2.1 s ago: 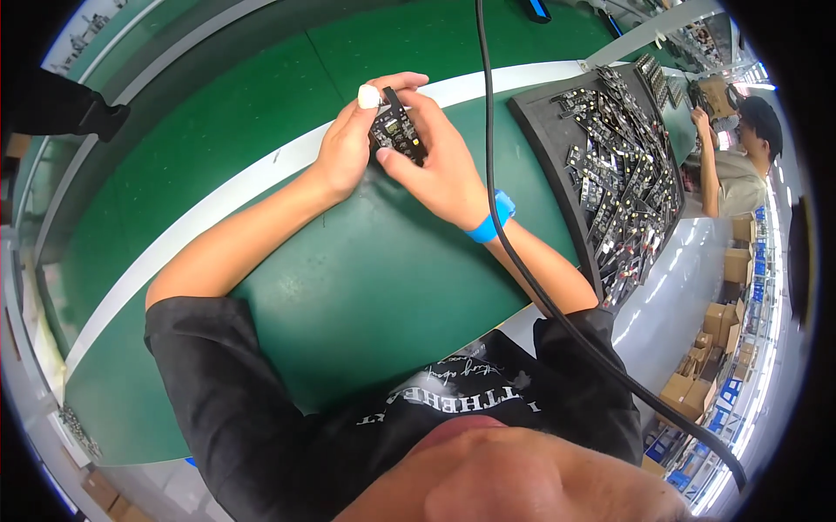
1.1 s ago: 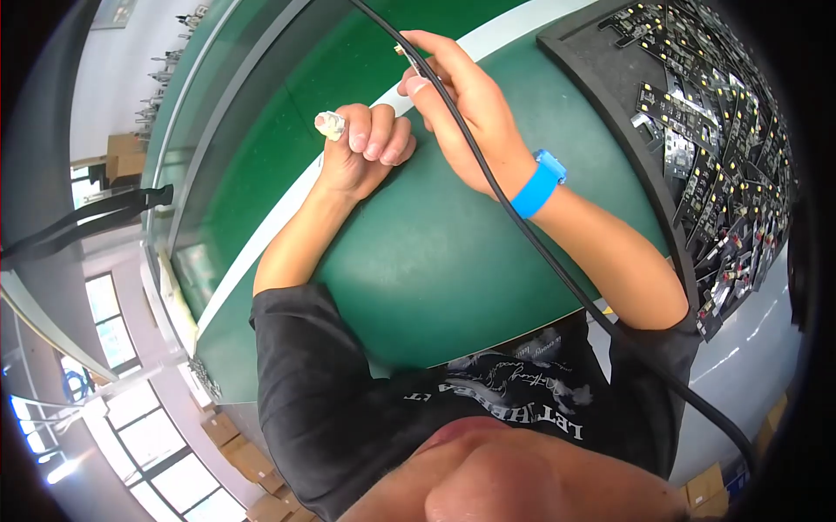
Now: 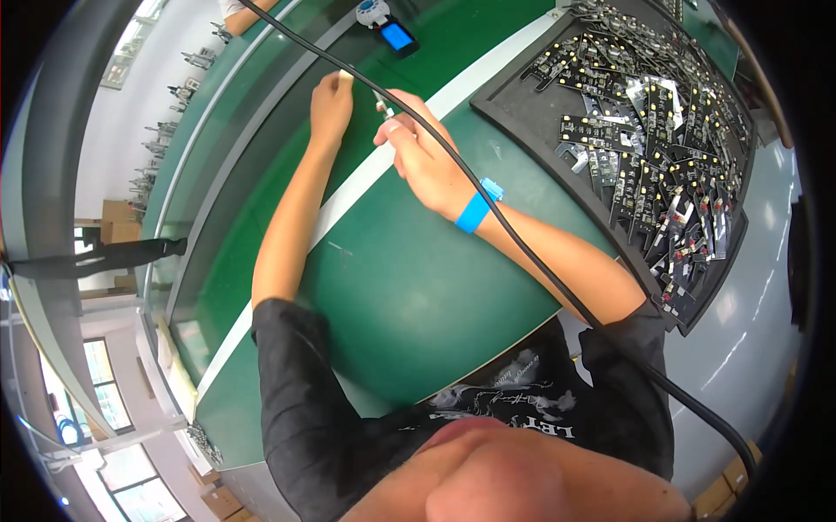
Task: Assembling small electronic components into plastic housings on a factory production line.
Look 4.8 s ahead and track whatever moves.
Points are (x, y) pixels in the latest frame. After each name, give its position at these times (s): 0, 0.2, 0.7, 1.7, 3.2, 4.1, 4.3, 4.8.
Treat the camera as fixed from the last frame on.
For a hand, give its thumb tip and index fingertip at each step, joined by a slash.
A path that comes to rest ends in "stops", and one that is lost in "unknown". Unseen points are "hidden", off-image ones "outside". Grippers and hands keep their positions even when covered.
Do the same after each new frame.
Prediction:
handheld fan with white head and blue battery: (389, 29) (371, 40) (351, 175) (343, 231) (365, 235) (262, 134) (256, 89) (256, 89)
handheld fan with white head and blue battery: hidden hidden (377, 52) (377, 52) (377, 52) (377, 52) (377, 52) (360, 78)
small black circuit board: (385, 108) (398, 87) (389, 144) (367, 188) (355, 220) (283, 110) hidden hidden
left hand: (347, 71)/(347, 82) (368, 27)/(352, 33) (366, 149)/(359, 135) (345, 210)/(343, 195) (344, 225)/(329, 221) (242, 140)/(249, 141) (238, 119)/(246, 114) (358, 71)/(349, 64)
right hand: (386, 124)/(382, 98) (398, 103)/(393, 80) (387, 143)/(378, 120) (369, 196)/(354, 166) (372, 229)/(343, 207) (560, 113)/(550, 78) (563, 128)/(558, 94) (561, 111)/(567, 95)

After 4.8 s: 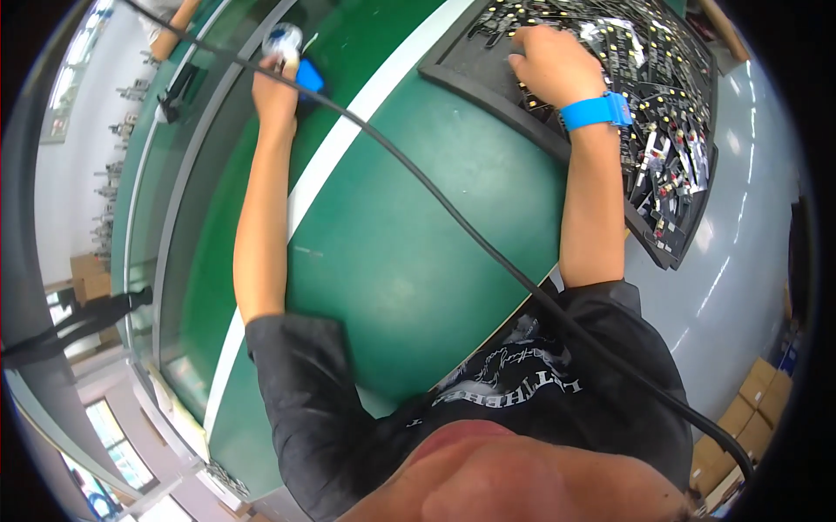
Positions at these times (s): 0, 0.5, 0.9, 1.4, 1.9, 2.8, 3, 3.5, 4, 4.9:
handheld fan with white head and blue battery: (294, 63) (320, 178) (354, 206) (345, 215) (283, 238) (285, 239) (289, 237) (336, 243) (175, 171) (186, 102)
handheld fan with white head and blue battery: hidden hidden hidden hidden hidden hidden hidden hidden (359, 6) (321, 60)
small black circuit board: hidden hidden hidden hidden (325, 175) (324, 179) (327, 185) (318, 200) (194, 159) hidden
left hand: (292, 60)/(281, 55) (310, 181)/(307, 162) (347, 211)/(357, 188) (348, 192)/(349, 182) (316, 185)/(316, 181) (315, 189)/(312, 186) (317, 188)/(312, 182) (330, 185)/(328, 165) (167, 184)/(182, 182) (315, 66)/(321, 54)
right hand: (517, 62)/(521, 45) (496, 47)/(485, 25) (508, 42)/(501, 24) (494, 27)/(489, 9) (330, 185)/(307, 153) (333, 192)/(318, 166) (336, 196)/(324, 178) (332, 219)/(316, 197) (562, 99)/(533, 61) (483, 70)/(454, 63)

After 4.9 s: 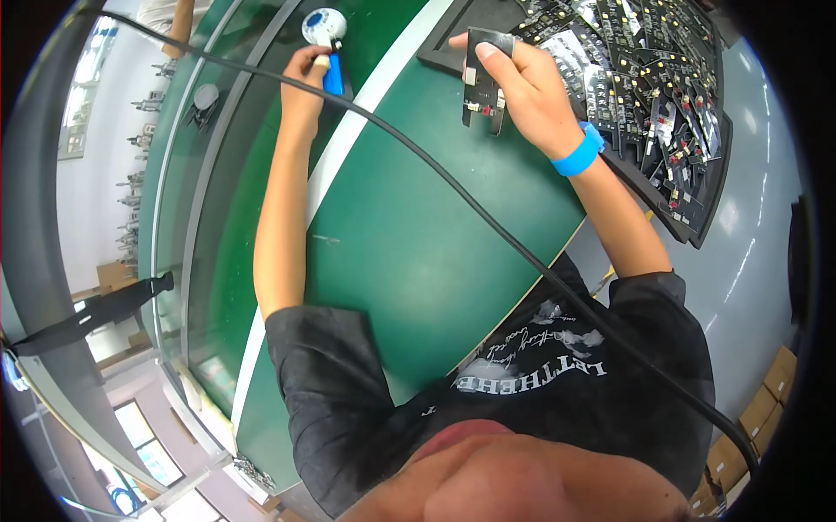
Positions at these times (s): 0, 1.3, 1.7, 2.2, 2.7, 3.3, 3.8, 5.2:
handheld fan with white head and blue battery: (328, 55) (311, 245) (286, 255) (277, 269) (264, 272) (297, 275) (268, 164) (191, 134)
handheld fan with white head and blue battery: hidden hidden hidden hidden hidden (320, 6) (320, 6) (318, 213)
small black circuit board: (487, 78) (335, 161) (339, 196) (335, 208) (321, 203) (348, 232) (261, 133) hidden
left hand: (326, 62)/(330, 50) (323, 207)/(323, 199) (318, 211)/(307, 208) (323, 215)/(312, 217) (315, 216)/(307, 222) (341, 208)/(315, 194) (239, 150)/(250, 151) (318, 176)/(316, 166)
right hand: (479, 50)/(452, 47) (343, 172)/(326, 155) (353, 194)/(313, 189) (359, 206)/(314, 204) (364, 205)/(312, 208) (370, 222)/(328, 225) (592, 111)/(565, 71) (441, 141)/(409, 109)

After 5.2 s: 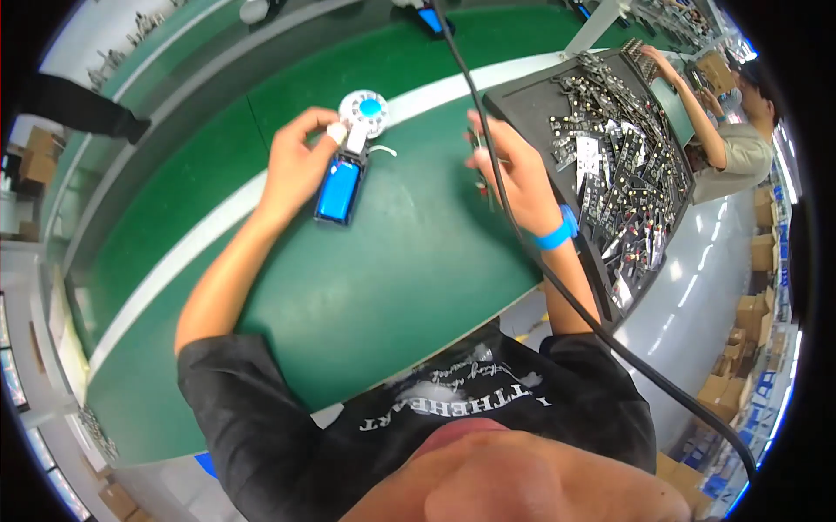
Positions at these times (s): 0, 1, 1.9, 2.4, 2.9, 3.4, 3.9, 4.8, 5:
handheld fan with white head and blue battery: (350, 157) (324, 184) (321, 197) (259, 157) (160, 72) (213, 28) hidden hidden hidden
handheld fan with white head and blue battery: (425, 13) (425, 13) (425, 13) (425, 13) (425, 13) (296, 70) (323, 143) (336, 162) (334, 165)
small black circuit board: (482, 167) (398, 152) (395, 178) (258, 114) hidden hidden hidden hidden hidden
small black circuit board: hidden hidden hidden hidden hidden hidden (418, 100) (376, 132) (375, 140)
left hand: (336, 131)/(337, 121) (343, 149)/(350, 137) (355, 166)/(344, 152) (239, 114)/(243, 119) (128, 95)/(146, 93) (276, 59)/(269, 59) (321, 119)/(319, 103) (339, 137)/(339, 130) (339, 139)/(339, 132)
right hand: (475, 162)/(466, 123) (400, 157)/(374, 124) (406, 184)/(369, 158) (580, 173)/(564, 138) (582, 183)/(567, 146) (571, 121)/(550, 95) (411, 124)/(396, 105) (378, 138)/(366, 122) (380, 146)/(356, 126)

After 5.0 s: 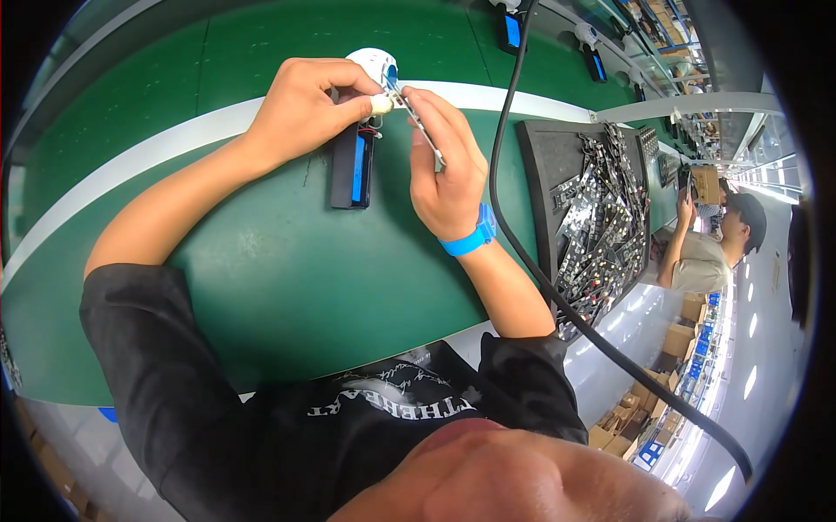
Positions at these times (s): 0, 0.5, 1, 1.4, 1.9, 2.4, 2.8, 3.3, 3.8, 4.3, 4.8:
handheld fan with white head and blue battery: (359, 130) (354, 127) (280, 91) outside outside hidden hidden hidden hidden hidden hidden
handheld fan with white head and blue battery: (509, 22) (509, 22) (509, 22) (509, 22) (468, 36) (409, 114) (393, 98) (384, 113) (343, 159) (347, 190) (489, 196)
small black circuit board: (418, 125) (410, 143) (294, 96) hidden hidden hidden hidden hidden hidden hidden hidden
small black circuit board: hidden hidden hidden (544, 183) (555, 140) (399, 89) (400, 87) (382, 96) (373, 101) (371, 111) (357, 145)
left hand: (372, 104)/(375, 96) (364, 107)/(364, 87) (288, 52)/(282, 56) outside (411, 10)/outside (337, 80)/(337, 78) (355, 99)/(365, 88) (356, 105)/(360, 92) (355, 107)/(355, 101) (356, 115)/(360, 97) (373, 134)/(382, 111)
right hand: (417, 133)/(408, 101) (417, 144)/(408, 104) (527, 163)/(520, 125) (556, 193)/(554, 171) (539, 152)/(573, 112) (382, 96)/(392, 65) (400, 104)/(398, 60) (376, 119)/(379, 69) (376, 123)/(371, 76) (381, 128)/(364, 85) (381, 150)/(346, 129)

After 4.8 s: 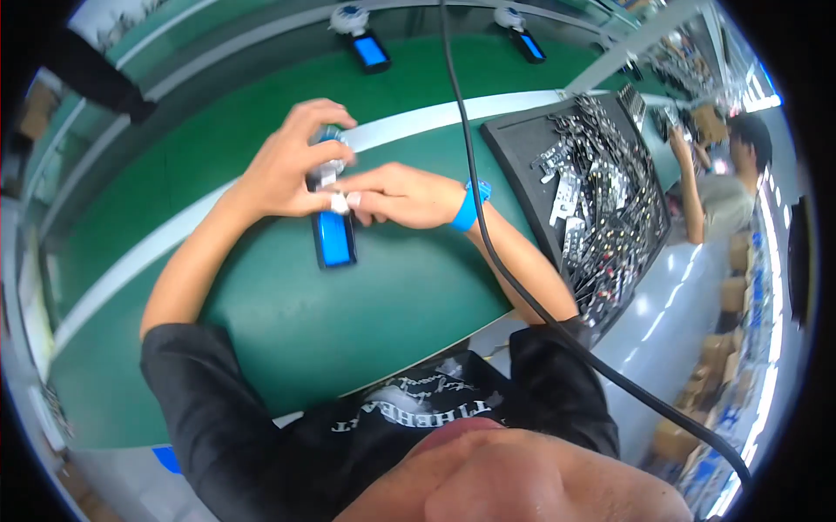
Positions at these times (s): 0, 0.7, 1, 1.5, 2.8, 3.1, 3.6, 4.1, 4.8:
handheld fan with white head and blue battery: (332, 200) outside outside hidden hidden hidden hidden hidden hidden
handheld fan with white head and blue battery: (361, 38) (361, 38) (369, 51) (369, 178) (292, 202) (287, 203) (287, 206) (317, 192) (242, 64)
small black circuit board: hidden (539, 165) (545, 145) (348, 162) (330, 159) (328, 158) (328, 167) (329, 174) (237, 41)
left hand: (346, 178)/(345, 157) (275, 31)/(267, 47) (321, 39)/(310, 41) (306, 143)/(312, 133) (316, 167)/(309, 167) (312, 165)/(306, 167) (313, 172)/(305, 174) (320, 187)/(318, 176) (194, 62)/(200, 68)
right hand: (354, 190)/(324, 180) (555, 180)/(537, 152) (546, 159)/(537, 129) (349, 137)/(341, 113) (340, 167)/(320, 137) (338, 169)/(319, 140) (342, 177)/(320, 154) (336, 189)/(322, 186) (558, 191)/(544, 158)

